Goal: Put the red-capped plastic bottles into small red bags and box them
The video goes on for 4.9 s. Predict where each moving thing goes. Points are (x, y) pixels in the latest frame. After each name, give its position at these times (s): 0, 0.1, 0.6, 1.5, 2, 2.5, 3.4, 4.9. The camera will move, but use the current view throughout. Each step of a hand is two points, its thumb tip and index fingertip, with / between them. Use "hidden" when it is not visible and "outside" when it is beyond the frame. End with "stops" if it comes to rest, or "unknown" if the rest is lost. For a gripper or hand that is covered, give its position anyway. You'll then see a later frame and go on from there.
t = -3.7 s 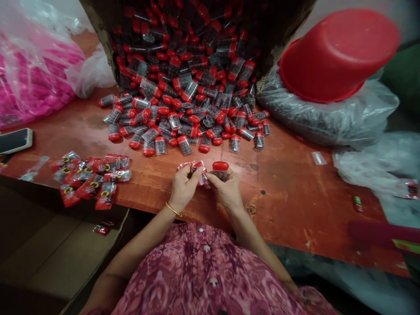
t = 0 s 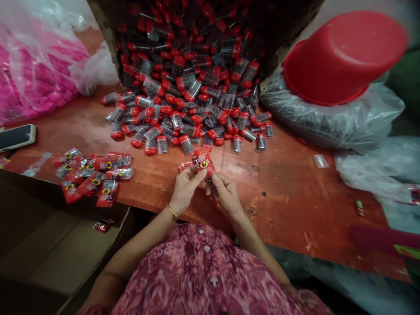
red-capped clear bottle: (209, 178) (209, 177) (202, 169) (194, 166) (189, 167) (168, 159) (123, 157) (123, 157)
small red printed bag: (203, 162) (202, 162) (196, 161) (188, 160) (184, 162) (165, 158) (122, 156) (122, 156)
red-capped clear bottle: (236, 144) (236, 144) (236, 144) (236, 144) (236, 144) (236, 144) (227, 155) (229, 154)
small red printed bag: hidden hidden hidden hidden hidden (193, 173) (190, 172) (196, 164)
left hand: (207, 169)/(205, 174) (207, 167)/(208, 178) (205, 167)/(203, 169) (196, 162)/(202, 174) (199, 166)/(200, 172) (171, 156)/(176, 163) (193, 178)/(191, 169) (201, 160)/(199, 163)
right hand: (213, 175)/(208, 187) (211, 176)/(207, 187) (208, 175)/(209, 175) (201, 169)/(203, 172) (196, 173)/(196, 174) (192, 162)/(199, 163) (219, 165)/(222, 154) (219, 161)/(213, 164)

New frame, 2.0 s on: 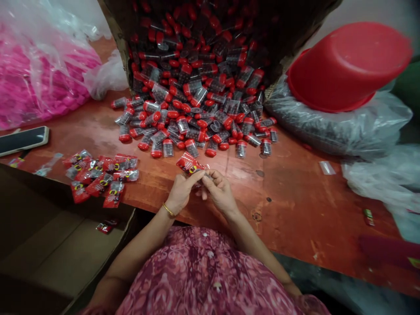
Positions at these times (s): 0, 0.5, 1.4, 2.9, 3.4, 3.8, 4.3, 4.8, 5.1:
red-capped clear bottle: (196, 170) (175, 162) (132, 159) stops
small red printed bag: (192, 165) (172, 160) (131, 158) stops
red-capped clear bottle: (241, 149) (241, 149) (232, 160) (235, 159) (237, 183) (231, 192) (223, 185) (214, 172) (209, 166)
small red printed bag: hidden (199, 176) (195, 175) (203, 168) (207, 169) (212, 173) (213, 171) (209, 163) (204, 161)
left hand: (205, 170)/(206, 175) (178, 159)/(183, 166) (198, 181)/(196, 172) (208, 164)/(205, 166) (206, 162)/(205, 165) (212, 168)/(209, 171) (222, 176)/(213, 170) (220, 171)/(215, 172) (214, 166)/(211, 173)
right hand: (203, 177)/(202, 177) (198, 165)/(205, 167) (224, 169)/(227, 158) (224, 165)/(218, 168) (240, 180)/(231, 181) (234, 189)/(227, 192) (228, 183)/(220, 185) (220, 175)/(215, 177) (216, 171)/(213, 171)

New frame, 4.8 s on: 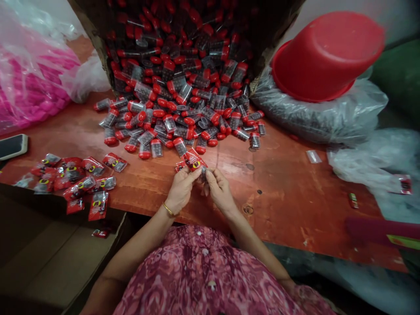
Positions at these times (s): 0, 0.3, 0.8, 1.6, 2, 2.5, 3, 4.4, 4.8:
red-capped clear bottle: (200, 170) (194, 165) (143, 159) (104, 170) stops
small red printed bag: (194, 161) (189, 159) (138, 158) (106, 168) stops
red-capped clear bottle: (254, 141) (254, 141) (254, 141) (227, 171) (213, 168) (212, 172) (209, 186) (207, 176) (203, 172)
small red printed bag: hidden hidden (187, 172) (191, 170) (192, 167) (190, 164) (192, 163) stops
left hand: (206, 168)/(203, 170) (200, 164)/(199, 171) (144, 155)/(154, 158) (190, 167)/(190, 164) (194, 168)/(192, 160) (198, 163)/(195, 166) (200, 162)/(198, 168) (205, 174)/(203, 172) (204, 170)/(203, 172)
right hand: (207, 172)/(203, 175) (202, 169)/(201, 169) (222, 145)/(224, 144) (215, 169)/(223, 171) (198, 166)/(205, 164) (203, 172)/(207, 171) (205, 185)/(202, 189) (208, 177)/(208, 179) (207, 173)/(207, 176)

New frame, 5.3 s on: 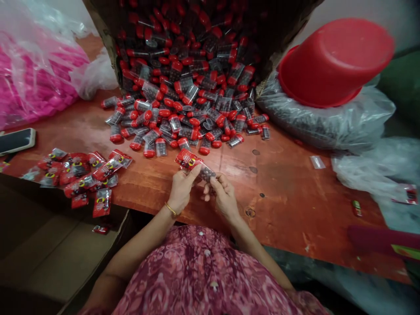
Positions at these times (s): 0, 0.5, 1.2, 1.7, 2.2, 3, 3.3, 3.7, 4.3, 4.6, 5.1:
red-capped clear bottle: (202, 170) (196, 168) (140, 163) (125, 155) stops
small red printed bag: (191, 162) (187, 162) (135, 162) (123, 155) stops
red-capped clear bottle: (236, 140) (236, 140) (236, 140) (224, 160) (231, 163) (225, 166) (218, 173) (221, 178) (223, 177) (228, 178) (219, 182)
small red printed bag: hidden hidden (190, 170) (192, 169) (197, 163) (201, 160) (197, 165) stops
left hand: (202, 165)/(200, 170) (200, 168)/(202, 176) (136, 158)/(148, 161) (194, 175)/(192, 165) (198, 168)/(198, 164) (202, 164)/(198, 155) (205, 163)/(202, 167) (208, 164)/(204, 166) (205, 163)/(200, 169) (203, 162)/(199, 167) (203, 163)/(202, 169)
right hand: (211, 178)/(208, 179) (201, 176)/(200, 177) (199, 150)/(202, 157) (227, 162)/(223, 162) (233, 167)/(230, 157) (212, 162)/(217, 163) (213, 167)/(214, 173) (217, 178)/(216, 172) (223, 175)/(220, 171) (234, 174)/(223, 178) (220, 192)/(216, 174)

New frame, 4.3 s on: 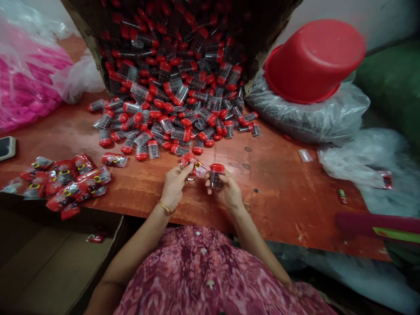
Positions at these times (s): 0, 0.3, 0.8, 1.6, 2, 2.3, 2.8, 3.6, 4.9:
red-capped clear bottle: (217, 176) (221, 177) (213, 182) (213, 184) (210, 183) (208, 182) (207, 176) (194, 170) (168, 171)
small red printed bag: (193, 164) (192, 165) (193, 166) (194, 166) (194, 168) (195, 165) (193, 165) (185, 165) (162, 171)
left hand: (198, 164)/(194, 169) (196, 162)/(193, 168) (197, 164)/(196, 169) (197, 165)/(195, 171) (200, 167)/(198, 171) (205, 171)/(199, 165) (204, 170)/(200, 167) (197, 168)/(196, 168) (175, 174)/(174, 171)
right hand: (217, 174)/(214, 170) (227, 172)/(217, 177) (215, 191)/(210, 173) (214, 191)/(210, 177) (211, 191)/(209, 175) (208, 189)/(206, 174) (204, 184)/(205, 168) (199, 174)/(200, 173) (177, 170)/(182, 172)

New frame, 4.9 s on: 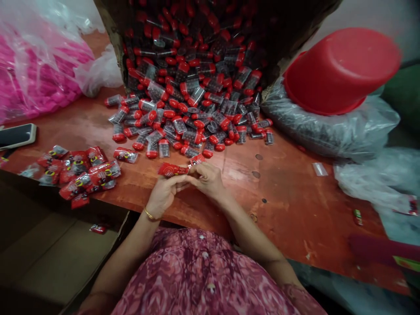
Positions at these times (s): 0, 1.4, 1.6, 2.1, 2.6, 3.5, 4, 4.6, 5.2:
red-capped clear bottle: (179, 171) (120, 159) stops
small red printed bag: (173, 171) (115, 158) stops
red-capped clear bottle: hidden (227, 168) (224, 168) (231, 165) (228, 171) (223, 183) (221, 187) (216, 182) (213, 172)
small red printed bag: (195, 163) (204, 162) (201, 165) (208, 159) (203, 168) (203, 170) (203, 170) (203, 169) (202, 165)
left hand: (185, 175)/(184, 171) (206, 169)/(208, 164) (201, 164)/(202, 160) (206, 164)/(201, 153) (214, 168)/(209, 172) (207, 165)/(206, 171) (205, 165)/(205, 170) (215, 175)/(211, 171) (216, 172)/(210, 170)
right hand: (187, 171)/(191, 173) (210, 166)/(215, 169) (209, 167)/(213, 169) (215, 162)/(218, 163) (212, 169)/(215, 175) (227, 188)/(221, 177) (231, 192)/(219, 179) (224, 187)/(214, 171) (218, 177)/(217, 170)

